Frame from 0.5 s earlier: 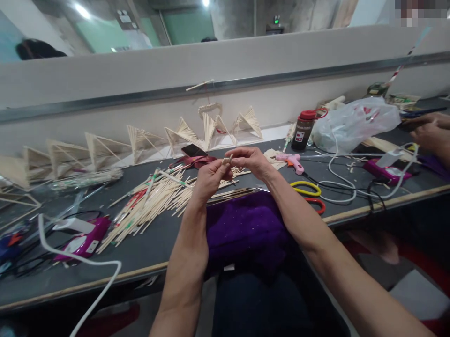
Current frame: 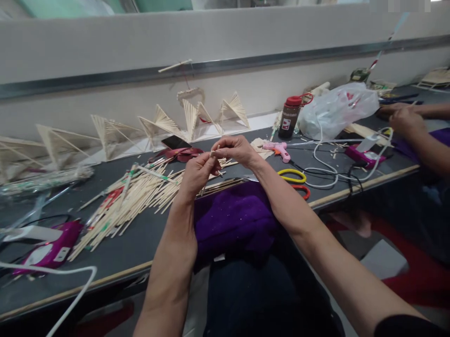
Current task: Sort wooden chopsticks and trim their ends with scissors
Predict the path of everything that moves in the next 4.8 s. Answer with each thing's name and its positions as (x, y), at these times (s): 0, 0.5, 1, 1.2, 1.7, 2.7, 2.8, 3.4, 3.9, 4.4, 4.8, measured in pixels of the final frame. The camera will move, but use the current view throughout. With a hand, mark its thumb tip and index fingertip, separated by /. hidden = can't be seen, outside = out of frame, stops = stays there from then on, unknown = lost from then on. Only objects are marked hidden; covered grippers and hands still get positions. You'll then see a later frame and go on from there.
scissors with red and yellow handles: (284, 182) (284, 182) (284, 182) (284, 182) (284, 182) (284, 182) (284, 182) (273, 182) (255, 161) (236, 164) (236, 164)
small bundle of wooden chopsticks: (214, 160) (205, 161) (210, 162) (209, 162) (210, 161) (207, 161) (206, 162) (193, 161) (195, 153) (203, 155) (207, 156)
left hand: (218, 156)/(221, 165) (203, 142)/(208, 143) (206, 144)/(210, 144) (207, 145)/(211, 144) (208, 146)/(212, 145) (204, 145)/(208, 147) (199, 145)/(204, 146) (190, 145)/(197, 146) (201, 151)/(208, 152) (207, 154)/(212, 155) (212, 157)/(215, 160)
right hand: (215, 153)/(214, 153) (215, 149)/(212, 146) (215, 174)/(213, 175) (216, 174)/(215, 177) (216, 173)/(215, 176) (214, 174)/(215, 177) (215, 172)/(217, 175) (287, 188)/(277, 175) (261, 174)/(255, 152) (235, 181)/(236, 158) (233, 184)/(234, 161)

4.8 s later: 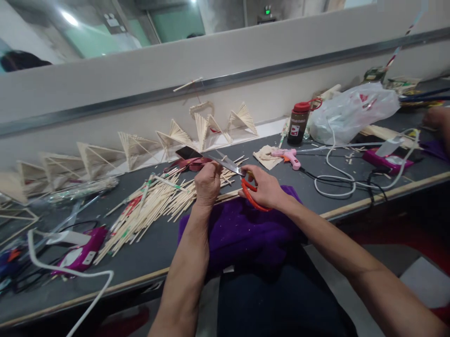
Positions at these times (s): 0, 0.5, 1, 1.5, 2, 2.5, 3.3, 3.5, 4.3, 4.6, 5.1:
scissors with red and yellow handles: (243, 175) (245, 174) (248, 176) (249, 175) (253, 177) stops
small bundle of wooden chopsticks: (216, 167) (221, 166) (225, 166) (227, 166) (224, 170) (222, 175) stops
left hand: (221, 168)/(223, 170) (225, 169)/(227, 169) (229, 169)/(229, 168) (232, 169)/(231, 168) unknown
right hand: (241, 193)/(242, 171) (241, 193)/(243, 170) (248, 186)/(243, 175) (251, 185)/(245, 174) (255, 185)/(247, 176) (250, 190)/(244, 176) (247, 195)/(244, 173) (246, 195)/(244, 173) (252, 189)/(244, 178) (251, 188)/(246, 178) (246, 193)/(245, 175)

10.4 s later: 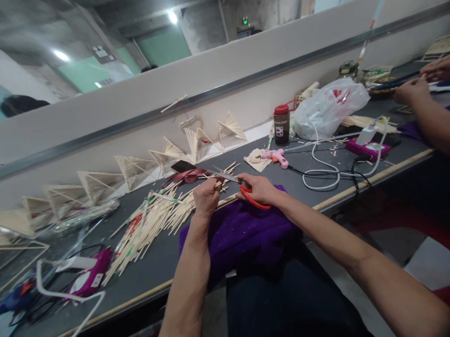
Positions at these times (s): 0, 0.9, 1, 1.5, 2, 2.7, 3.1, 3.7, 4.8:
small bundle of wooden chopsticks: (216, 183) (216, 184) (216, 184) (217, 184) (217, 184) (217, 184) (216, 185) (218, 184) (193, 183)
left hand: (221, 182)/(223, 181) (219, 183)/(223, 182) (219, 184)/(223, 184) (220, 185)/(224, 191) (222, 183)/(225, 186) (223, 183)/(224, 181) (219, 184)/(224, 186) (221, 185)/(226, 183) (172, 165)/(181, 162)
right hand: (238, 197)/(237, 181) (238, 197)/(237, 181) (238, 197)/(237, 180) (239, 197)/(236, 183) (243, 192)/(237, 183) (240, 195)/(237, 182) (238, 199)/(236, 181) (242, 193)/(237, 184) (243, 189)/(243, 175)

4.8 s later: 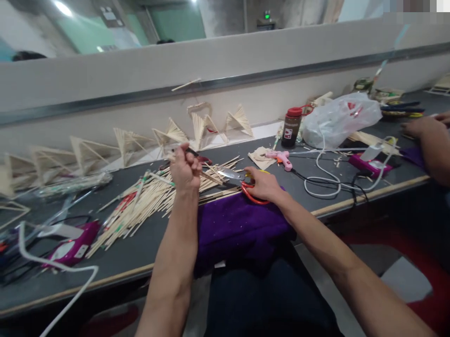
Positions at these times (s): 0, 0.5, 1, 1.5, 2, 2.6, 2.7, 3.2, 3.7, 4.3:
scissors with red and yellow handles: (243, 180) (255, 165) (240, 184) (231, 202) stops
small bundle of wooden chopsticks: (197, 169) (228, 165) (187, 173) (180, 177) (185, 176) (163, 183) (165, 180) (173, 176) (172, 175) (160, 178)
left hand: (179, 146)/(189, 146) (234, 151)/(239, 162) (161, 148)/(176, 162) (156, 158)/(171, 170) (164, 156)/(178, 166) (143, 163)/(161, 173) (146, 162)/(164, 172) (161, 156)/(175, 169) (161, 157)/(174, 169) (149, 161)/(167, 171)
right hand: (245, 184)/(246, 170) (250, 174)/(257, 163) (243, 193)/(239, 177) (238, 208)/(226, 195) (204, 185)/(211, 190) (233, 176)/(233, 176) (233, 176)/(233, 175) (225, 173)/(226, 176) (229, 175)/(230, 176) (222, 169)/(218, 162)

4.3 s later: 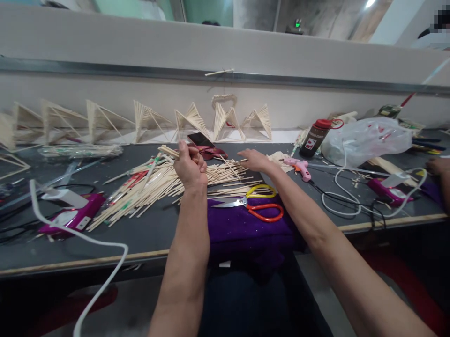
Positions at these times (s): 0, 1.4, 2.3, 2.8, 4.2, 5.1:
small bundle of wooden chopsticks: (187, 161) (203, 159) (189, 158) (184, 159) (199, 161) (213, 159)
left hand: (180, 140)/(195, 155) (204, 139)/(215, 155) (183, 138)/(199, 155) (176, 140)/(195, 155) (206, 143)/(209, 150) (215, 141)/(221, 151)
right hand: (241, 166)/(237, 158) (252, 173)/(250, 173) (258, 178)/(255, 179) (262, 177)/(259, 177) (242, 172)/(239, 174) (242, 178)/(243, 181)

